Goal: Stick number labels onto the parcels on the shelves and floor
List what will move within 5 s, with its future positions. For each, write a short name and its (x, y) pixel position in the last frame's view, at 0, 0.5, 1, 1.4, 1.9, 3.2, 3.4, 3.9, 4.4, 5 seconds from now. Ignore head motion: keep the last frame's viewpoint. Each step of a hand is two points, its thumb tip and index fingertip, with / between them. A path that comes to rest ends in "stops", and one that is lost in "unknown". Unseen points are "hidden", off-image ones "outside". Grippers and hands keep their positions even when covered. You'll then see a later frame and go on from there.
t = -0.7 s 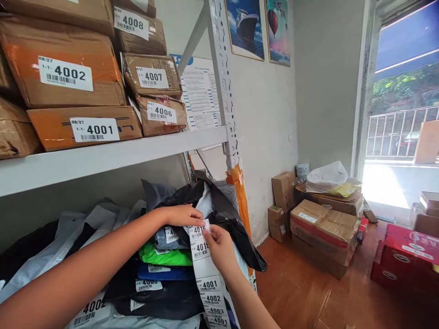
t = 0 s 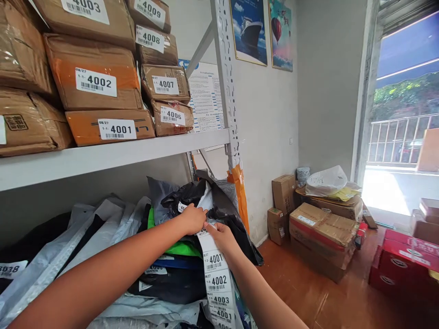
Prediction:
strip of number labels: (216, 277) (244, 277) (234, 256) (232, 264) (225, 260) (228, 265) (228, 265) (230, 263) (230, 263) (231, 256)
number label 4016: (222, 244) (235, 248) (229, 212) (226, 213) (223, 214) (224, 223) (225, 221) (226, 215) (221, 219) (217, 216)
number label 4001: (215, 260) (247, 292) (230, 241) (227, 245) (223, 242) (226, 255) (226, 252) (227, 243) (226, 245) (226, 249)
left hand: (203, 222)/(203, 223) (209, 221)/(215, 197) (214, 219)/(212, 228) (221, 214)/(217, 221) (221, 216)/(214, 221) (222, 231)/(221, 225) (224, 226)/(219, 221) (222, 213)/(218, 217) (218, 216)/(214, 215) (218, 205)/(216, 200)
right hand: (201, 223)/(211, 233) (236, 255)/(240, 259) (231, 215)/(227, 221) (227, 216)/(231, 233) (226, 221)/(221, 225) (224, 220)/(223, 220) (228, 216)/(228, 219) (225, 215)/(224, 218) (222, 229)/(223, 234) (226, 235)/(229, 244)

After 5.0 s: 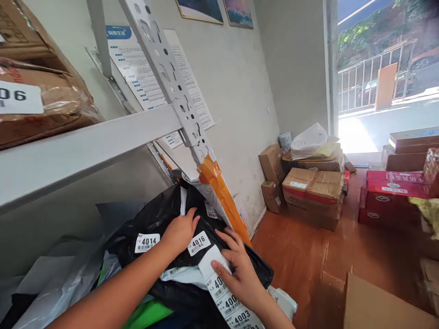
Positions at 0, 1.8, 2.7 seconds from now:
strip of number labels: (225, 294) outside hidden
number label 4001: (217, 285) outside hidden
left hand: (198, 217)/(196, 208) outside unknown
right hand: (213, 262)/(221, 272) outside unknown

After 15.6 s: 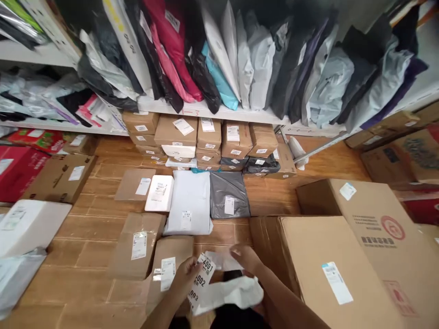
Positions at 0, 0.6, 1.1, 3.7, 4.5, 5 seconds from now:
strip of number labels: (201, 281) (219, 240) (224, 255) (164, 268) (154, 254) (166, 256)
number label 4001: (206, 265) (221, 226) (231, 221) hidden hidden hidden
number label 4003: (194, 297) (218, 240) hidden (164, 261) (154, 233) (170, 213)
number label 4004: hidden hidden hidden (165, 272) (154, 242) (163, 239)
left hand: (206, 261)/(203, 269) (220, 226)/(216, 232) (224, 248)/(219, 254) (163, 262)/(167, 269) (147, 236)/(154, 235) (163, 234)/(157, 242)

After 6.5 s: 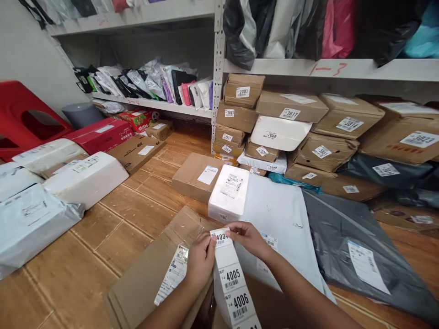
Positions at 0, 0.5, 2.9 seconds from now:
strip of number labels: (232, 279) (224, 288) (191, 263)
number label 4004: (222, 238) (215, 235) (199, 196)
left hand: (217, 235)/(223, 244) (213, 226)/(215, 233) (170, 217)/(174, 223)
right hand: (226, 229)/(223, 235) (218, 230)/(219, 230) outside

